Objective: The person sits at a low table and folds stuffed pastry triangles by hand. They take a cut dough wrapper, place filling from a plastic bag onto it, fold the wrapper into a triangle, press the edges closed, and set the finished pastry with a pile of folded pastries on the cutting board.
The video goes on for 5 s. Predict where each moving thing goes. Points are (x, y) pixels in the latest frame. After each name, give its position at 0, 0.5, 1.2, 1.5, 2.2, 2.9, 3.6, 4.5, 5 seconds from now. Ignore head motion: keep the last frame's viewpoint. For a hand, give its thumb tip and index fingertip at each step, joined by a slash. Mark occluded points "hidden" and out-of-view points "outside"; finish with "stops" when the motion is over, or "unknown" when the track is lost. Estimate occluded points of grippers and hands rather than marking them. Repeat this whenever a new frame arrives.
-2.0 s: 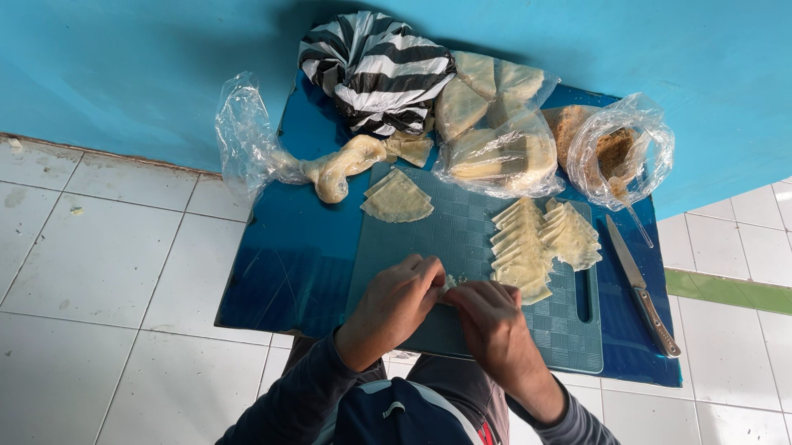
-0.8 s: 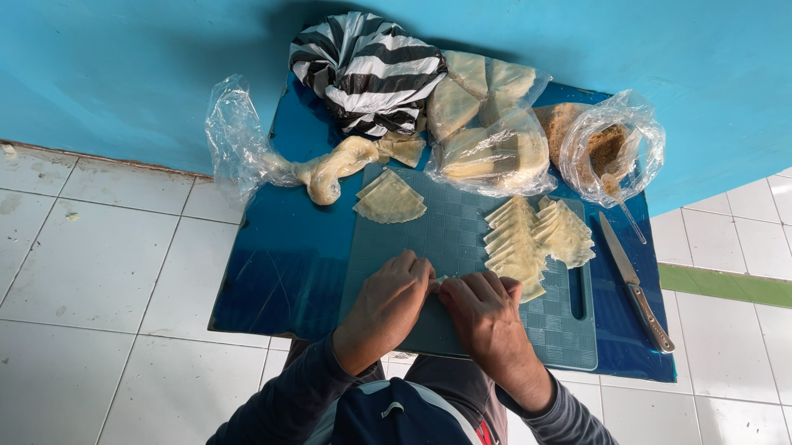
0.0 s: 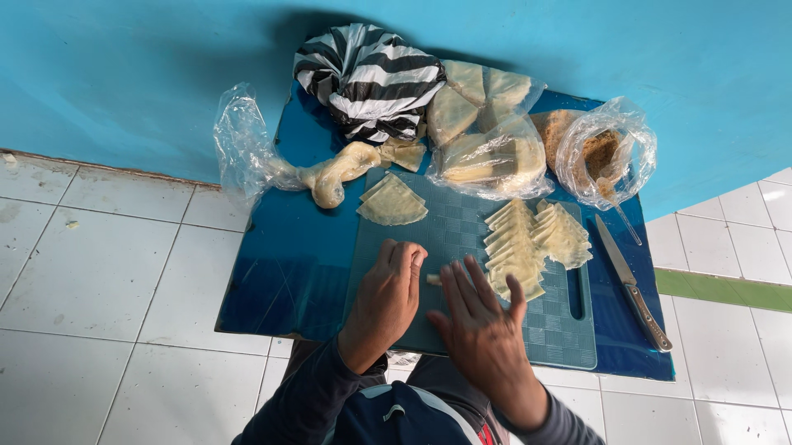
small rolled pastry: (443, 281) (445, 268) (451, 324) hidden hidden hidden hidden hidden hidden
fan-shaped dough wrapper: (397, 204) (397, 204) (397, 204) (397, 204) (397, 204) (393, 192) (454, 168) (445, 288) (441, 290)
clear plastic spoon: (621, 214) (621, 214) (621, 214) (621, 214) (621, 214) (621, 214) (621, 214) (620, 204) (614, 174)
left hand: (423, 258)/(419, 252) (421, 257)/(420, 248) (419, 256)/(419, 245) (422, 257)/(423, 247) (368, 248)/(369, 236) (367, 244)/(358, 226) (396, 234)/(382, 200) (414, 282)/(412, 271) (410, 288)/(406, 279)
right hand: (433, 315)/(446, 273) (454, 294)/(455, 255) (466, 335)/(460, 318) (443, 379)/(434, 361) (490, 425)/(472, 395) (397, 213)/(395, 207) (467, 158)/(461, 153) (628, 199)/(634, 199) (613, 177)/(619, 177)

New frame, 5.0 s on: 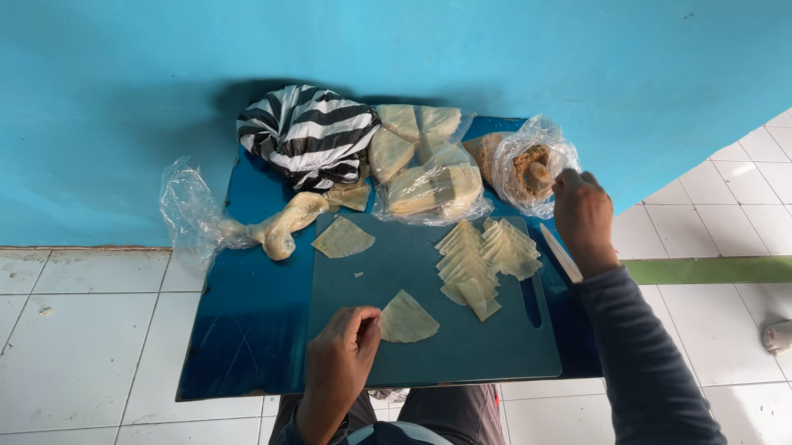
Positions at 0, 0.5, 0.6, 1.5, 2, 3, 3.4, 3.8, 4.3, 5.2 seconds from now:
clear plastic spoon: (552, 184) (542, 184) (540, 185) (519, 237) (431, 314) (453, 314) (430, 355) (429, 337) (478, 284) (543, 208)
right hand: (556, 186)/(561, 185) (541, 184)/(543, 183) (541, 188)/(543, 185) (536, 245)/(530, 241) (449, 323)/(440, 310) (471, 319)/(465, 311) (448, 355)/(445, 349) (448, 348)/(441, 333) (499, 297)/(496, 290) (443, 330)/(442, 317)

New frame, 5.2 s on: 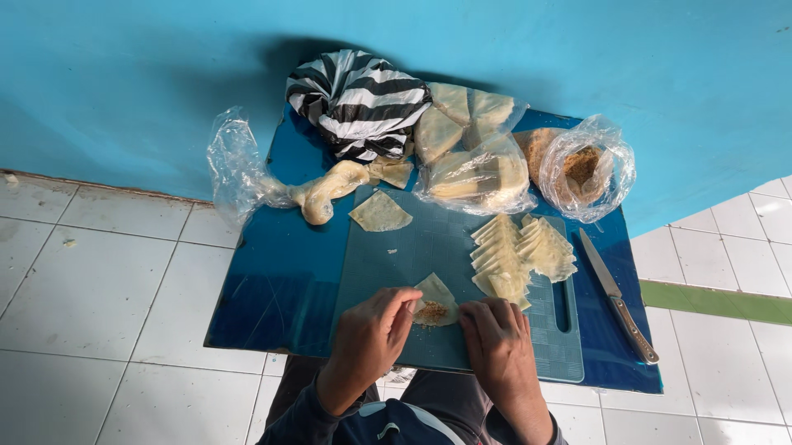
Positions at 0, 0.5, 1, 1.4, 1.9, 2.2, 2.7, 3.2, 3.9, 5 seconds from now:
fan-shaped dough wrapper: (434, 303) (435, 300) (435, 292) (434, 292) (434, 291) (434, 294) (434, 294) (430, 294) (430, 287) (430, 259)
left hand: (412, 305)/(414, 292) (426, 310)/(429, 289) (424, 316)/(430, 298) (430, 329)/(429, 307) (430, 330)/(432, 305) (430, 301)/(424, 297) (429, 300)/(427, 292) (430, 305)/(423, 297) (428, 288)/(419, 282) (417, 269)/(415, 251)
right hand: (464, 320)/(465, 308) (460, 313)/(460, 307) (441, 317)/(442, 303) (447, 331)/(439, 305) (442, 316)/(439, 302) (446, 301)/(444, 294) (436, 315)/(437, 303) (435, 317)/(438, 308) (438, 300)/(437, 286) (452, 283)/(442, 257)

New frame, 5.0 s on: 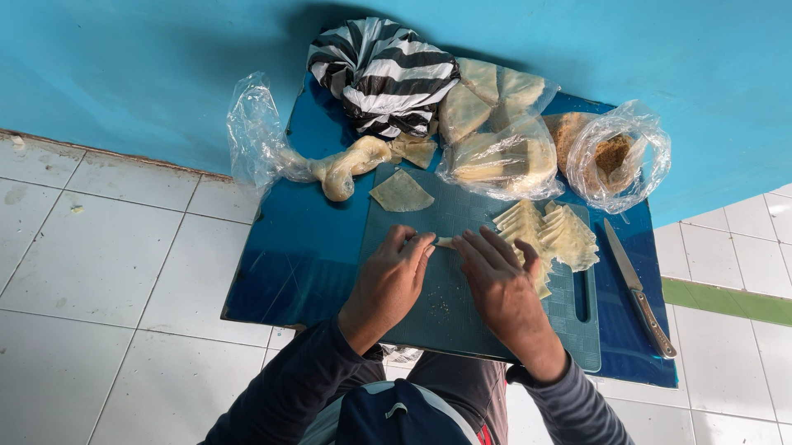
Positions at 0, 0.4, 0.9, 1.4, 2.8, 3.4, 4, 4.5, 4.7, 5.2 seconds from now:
fan-shaped dough wrapper: (401, 193) (401, 193) (401, 193) (401, 193) (453, 261) (447, 266) stops
left hand: (432, 252)/(430, 233) (433, 250)/(431, 233) (433, 246)/(433, 231) (368, 214)/(360, 185) (437, 256)/(427, 238) (423, 262)/(419, 253) (423, 270)/(418, 262) stops
right hand: (467, 268)/(458, 241) (466, 260)/(468, 254) (434, 337)/(433, 323) (483, 384)/(469, 353) (527, 263)/(520, 247) (616, 199)/(621, 197) (603, 199)/(607, 195) (621, 203)/(621, 195) (613, 203)/(612, 197) (622, 204)/(623, 198)

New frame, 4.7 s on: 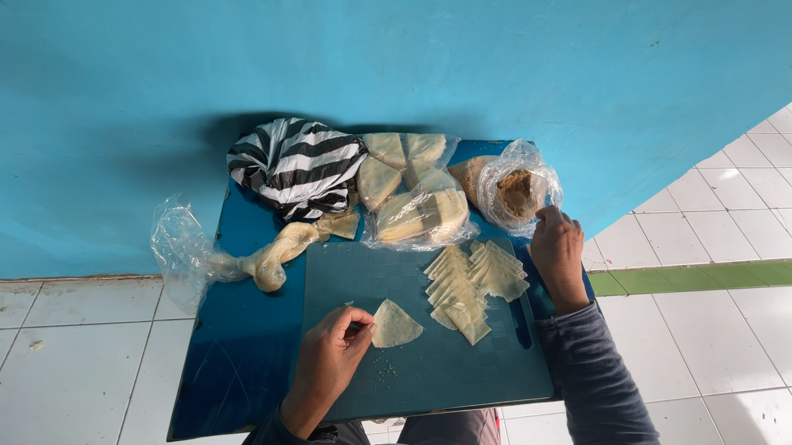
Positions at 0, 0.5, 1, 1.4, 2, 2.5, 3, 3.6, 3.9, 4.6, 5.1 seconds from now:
clear plastic spoon: (536, 208) (539, 214) (535, 207) (464, 282) (413, 326) (413, 326) (561, 211) (523, 224) stops
left hand: (374, 327)/(369, 322) (375, 325)/(370, 318) (376, 320)/(369, 314) (373, 328)/(369, 322) (374, 325)/(369, 319) (373, 325)/(368, 318) (372, 323)/(367, 315) (382, 333)/(379, 322) (386, 335)/(383, 327) (396, 345)/(394, 327) (391, 337)/(388, 325)
right hand: (542, 221)/(540, 215) (549, 220)/(549, 214) (548, 214)/(548, 207) (496, 291)/(490, 282) (449, 327)/(442, 320) (453, 328)/(445, 319) (586, 219)/(585, 220) (432, 333)/(422, 320) (424, 332)/(414, 320) (409, 347)/(397, 327) (401, 344)/(392, 321)

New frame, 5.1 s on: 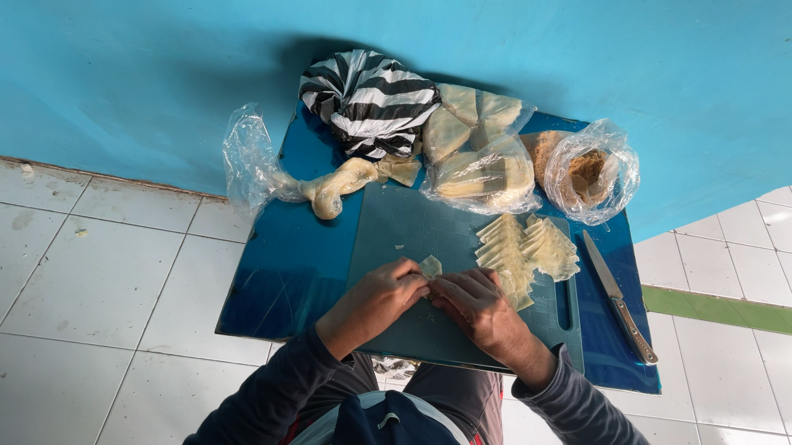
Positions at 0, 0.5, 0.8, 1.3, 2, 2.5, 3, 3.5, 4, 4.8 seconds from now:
fan-shaped dough wrapper: (429, 273) (427, 270) (428, 266) (429, 269) (433, 268) (426, 273) (431, 265) (427, 266) (431, 269) (426, 255)
left hand: (426, 296)/(425, 283) (426, 306)/(425, 279) (424, 281)/(427, 270) (427, 265)/(418, 256) (426, 277)/(420, 269) (424, 279)/(422, 271) (427, 275)/(420, 270) (425, 275)/(419, 268) (427, 275)/(411, 267) (420, 260)/(421, 247)
right hand: (435, 304)/(431, 280) (438, 291)/(433, 275) (437, 283)/(433, 275) (437, 272)/(438, 263) (441, 275)/(445, 261) (432, 281)/(434, 270) (430, 287)/(436, 277) (435, 274)/(434, 263) (435, 280)/(435, 265) (433, 276)/(433, 241)

